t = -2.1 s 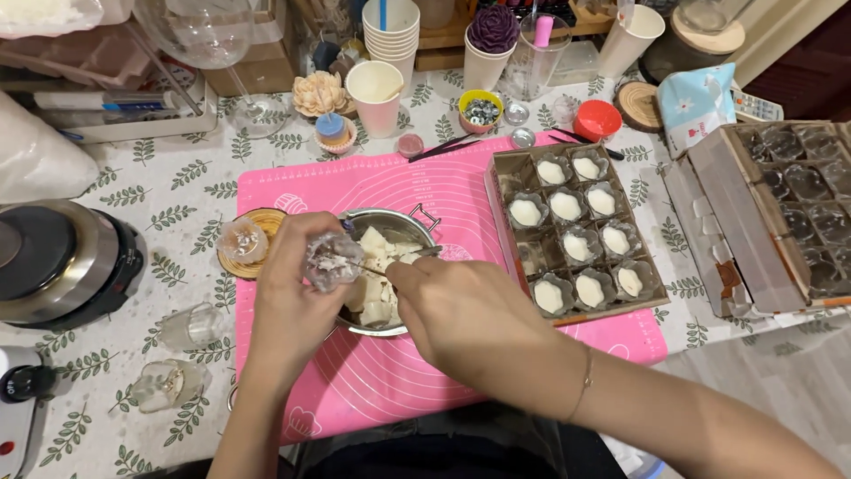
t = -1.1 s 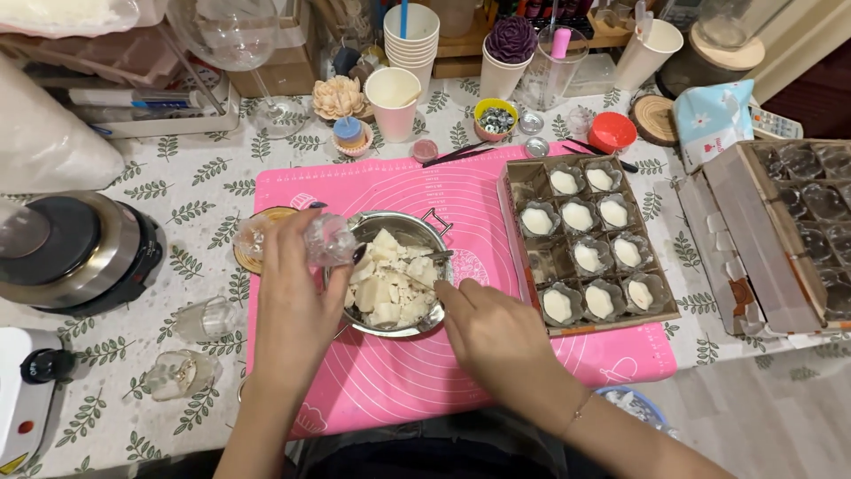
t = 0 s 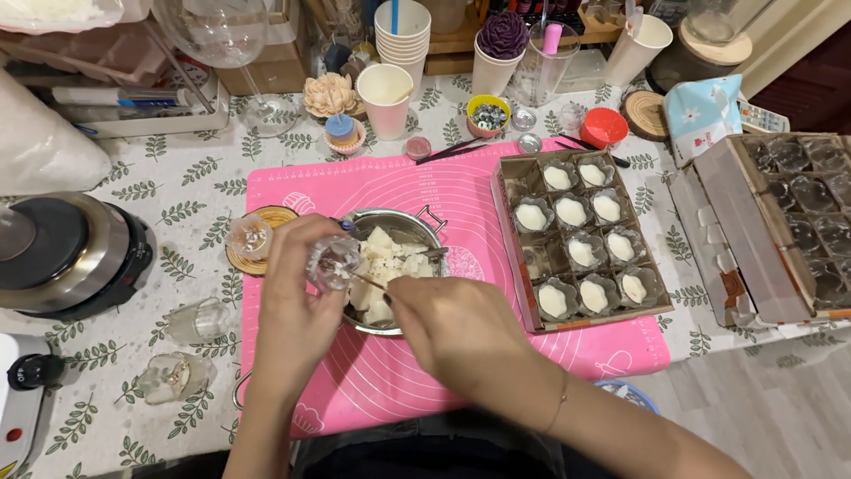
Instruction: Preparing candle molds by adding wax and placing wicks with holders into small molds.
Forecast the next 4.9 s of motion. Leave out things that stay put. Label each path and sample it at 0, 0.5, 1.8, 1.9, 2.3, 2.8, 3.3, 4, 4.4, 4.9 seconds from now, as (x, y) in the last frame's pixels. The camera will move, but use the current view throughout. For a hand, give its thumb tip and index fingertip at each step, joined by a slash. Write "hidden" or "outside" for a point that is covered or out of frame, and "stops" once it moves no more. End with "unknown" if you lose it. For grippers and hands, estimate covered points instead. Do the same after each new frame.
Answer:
small scalloped glass candle cup: (332, 262) (340, 251) (519, 167) stops
small scalloped glass candle cup: (584, 251) (584, 251) (584, 251) (584, 251) (584, 251) (584, 251) (584, 251) (584, 251) (595, 253) (617, 255)
small gold metal spoon: (370, 281) (397, 272) (658, 308) (658, 307) (681, 303) (668, 307) (675, 314) (712, 298) (721, 295) (675, 253)
left hand: (339, 272)/(333, 233) (325, 274)/(341, 220) (547, 190)/(526, 147) (548, 192)/(524, 149) (612, 270)/(619, 203) (617, 270)/(593, 200) (625, 263)/(595, 197) (610, 254)/(576, 191) (605, 249)/(592, 173) (657, 286)/(615, 182)
right hand: (398, 307)/(403, 310) (464, 291)/(436, 263) (674, 344)/(655, 335) (676, 348)/(658, 337) (698, 346)/(677, 335) (687, 351)/(669, 338) (693, 358)/(673, 347) (727, 344)/(705, 329) (737, 343)/(712, 329) (675, 295)/(653, 275)

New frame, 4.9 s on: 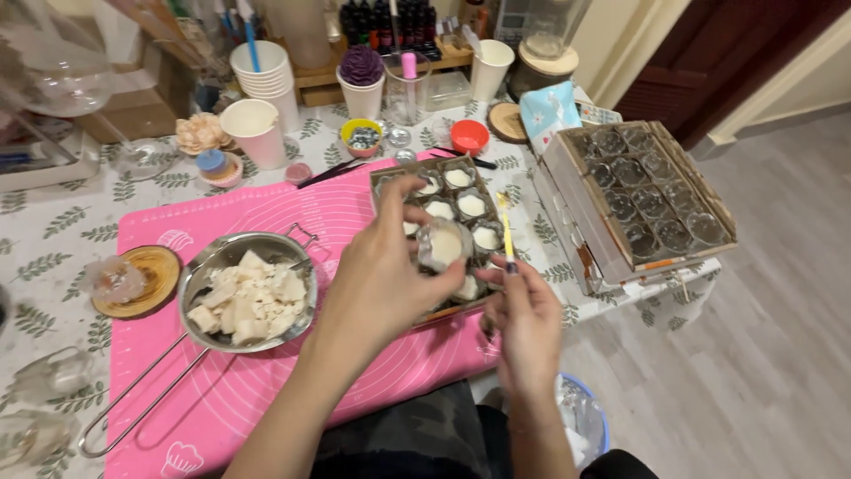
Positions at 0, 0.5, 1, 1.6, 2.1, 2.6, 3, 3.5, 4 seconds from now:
small scalloped glass candle cup: (444, 245) (255, 281) (210, 302) (223, 296) (208, 284) (192, 258) (194, 271) (199, 277) (202, 276)
small gold metal spoon: (507, 237) (317, 230) (213, 309) (204, 285) (215, 267) (261, 260) (220, 268) (219, 286) (206, 281)
left hand: (460, 265)/(415, 182) (270, 302)/(216, 259) (210, 305)/(166, 279) (231, 304)/(201, 275) (224, 289)/(189, 259) (200, 274)/(172, 237) (223, 283)/(203, 260) (217, 285)/(192, 259) (229, 286)/(208, 257)
right hand: (511, 273)/(495, 259) (335, 273)/(324, 262) (261, 349)/(245, 318) (241, 297)/(256, 295) (241, 270)/(235, 269) (291, 270)/(295, 264) (261, 298)/(255, 272) (272, 328)/(248, 280) (245, 302)/(242, 285)

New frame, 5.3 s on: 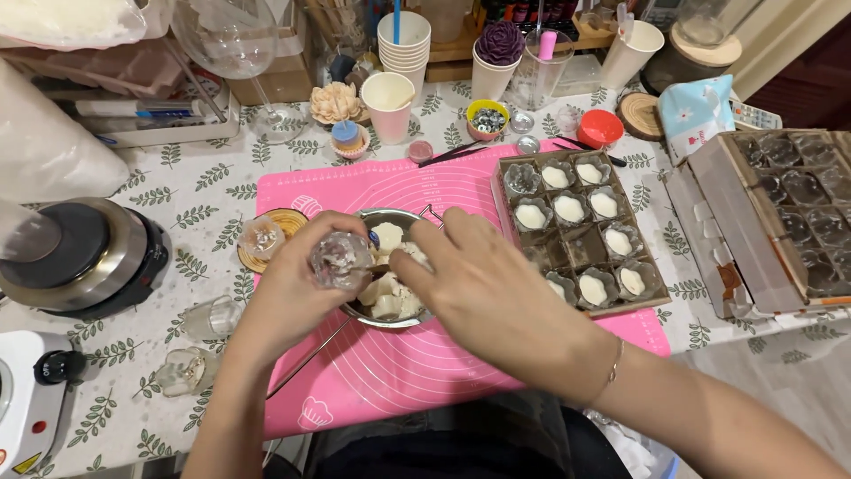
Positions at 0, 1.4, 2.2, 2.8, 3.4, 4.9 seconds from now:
small scalloped glass candle cup: (340, 261) (354, 246) (324, 240) (359, 226) (547, 245) hidden
small scalloped glass candle cup: (531, 216) (531, 216) (531, 216) (531, 216) (531, 216) (506, 230)
small gold metal spoon: (374, 269) (393, 242) hidden hidden (668, 275) (549, 184)
left hand: (366, 279)/(364, 238) (352, 271)/(373, 222) (328, 261)/(321, 220) (402, 241)/(349, 204) (565, 269)/(550, 218) (539, 258)/(487, 186)
right hand: (433, 288)/(406, 254) (430, 258)/(433, 258) (459, 336)/(465, 334) (467, 328)/(474, 320) (669, 313)/(634, 323) (535, 228)/(507, 221)

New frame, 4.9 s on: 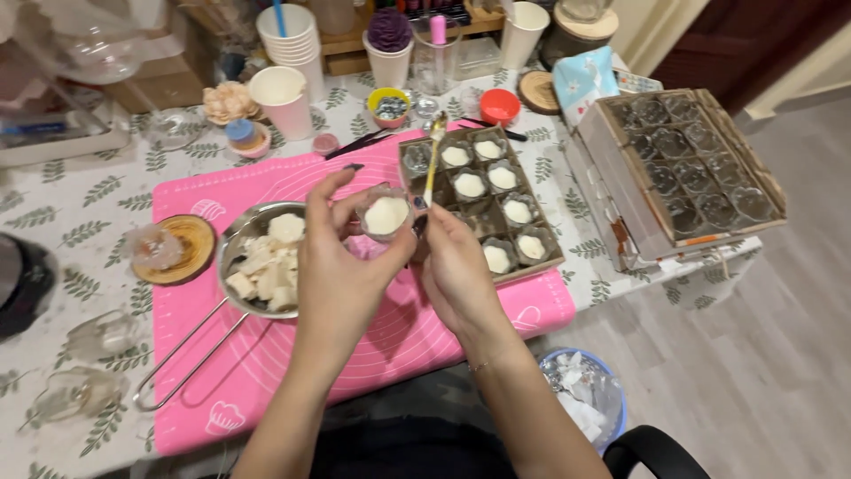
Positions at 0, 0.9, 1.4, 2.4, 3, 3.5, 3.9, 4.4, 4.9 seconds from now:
small scalloped glass candle cup: (384, 214) (245, 286) (236, 283) (269, 277) (240, 246) (231, 241) (249, 241) (257, 245) (251, 233)
small gold metal spoon: (432, 166) (262, 290) (244, 271) (284, 252) (261, 229) (273, 230) (279, 235) (285, 242) (282, 235)
left hand: (414, 236)/(356, 173) (259, 281)/(222, 261) (257, 281)/(220, 256) (297, 278)/(277, 254) (267, 248)/(238, 223) (261, 241)/(232, 222) (276, 245)/(239, 225) (283, 255)/(252, 229) (279, 236)/(253, 216)
right hand: (425, 210)/(400, 207) (324, 343)/(306, 318) (292, 291)/(298, 284) (306, 250)/(324, 256) (281, 239)/(289, 236) (306, 244)/(323, 249) (326, 265)/(327, 255) (312, 258)/(322, 257) (322, 264)/(331, 258)

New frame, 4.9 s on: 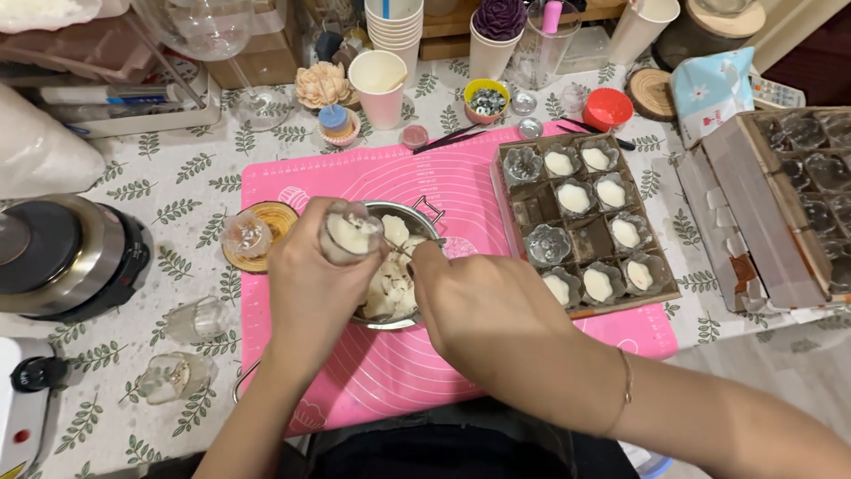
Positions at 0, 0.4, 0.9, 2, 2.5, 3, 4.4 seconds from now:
small scalloped glass candle cup: (350, 234) (348, 245) (351, 263) (337, 226) (348, 258) (356, 267) (312, 245)
small gold metal spoon: (395, 247) (388, 249) (383, 245) (388, 229) (389, 247) hidden (425, 245)
left hand: (382, 242)/(357, 218) (380, 265)/(368, 236) (377, 294)/(366, 262) (369, 243)/(358, 225) (364, 300)/(370, 274) (362, 311)/(363, 290) (338, 276)/(316, 225)
right hand: (438, 286)/(446, 279) (446, 289)/(435, 268) (450, 266)/(431, 247) (422, 256)/(436, 250) (448, 273)/(443, 261) (432, 250)/(421, 237) (466, 268)/(463, 246)

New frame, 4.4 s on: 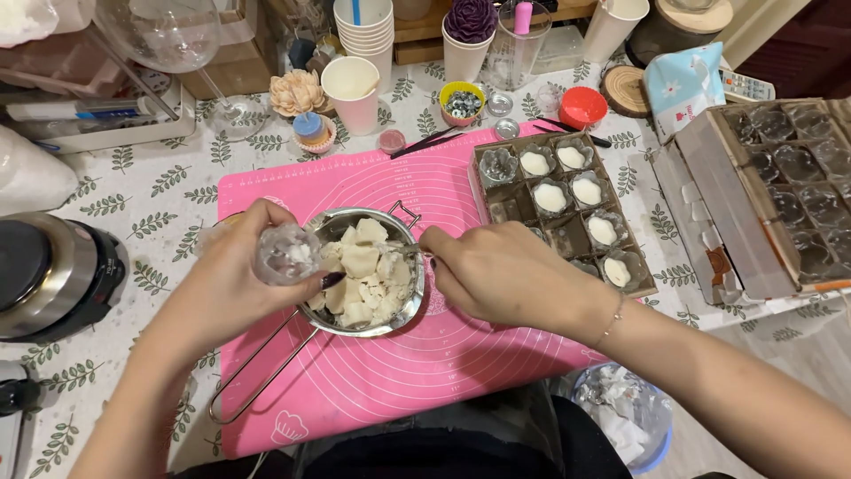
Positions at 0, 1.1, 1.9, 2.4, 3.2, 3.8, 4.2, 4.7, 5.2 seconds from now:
small scalloped glass candle cup: (287, 254) (309, 257) (305, 253) (307, 268) (320, 275) (324, 251) (326, 251) stops
small gold metal spoon: (402, 249) (355, 246) (348, 263) (355, 269) (364, 279) (367, 251) (366, 265) (369, 274) (381, 272)
left hand: (316, 285)/(291, 234) (345, 281)/(329, 248) (344, 278)/(333, 244) (343, 302)/(342, 266) (347, 307)/(339, 268) (352, 259)/(317, 225) (351, 257)/(318, 219) (343, 256)/(317, 222) (334, 268)/(313, 224)
right hand: (444, 270)/(441, 248) (418, 288)/(390, 248) (411, 292)/(380, 252) (418, 289)/(384, 250) (421, 299)/(411, 284) (415, 289)/(406, 261) (399, 298)/(400, 285) (401, 308)/(398, 281) (413, 308)/(416, 280)

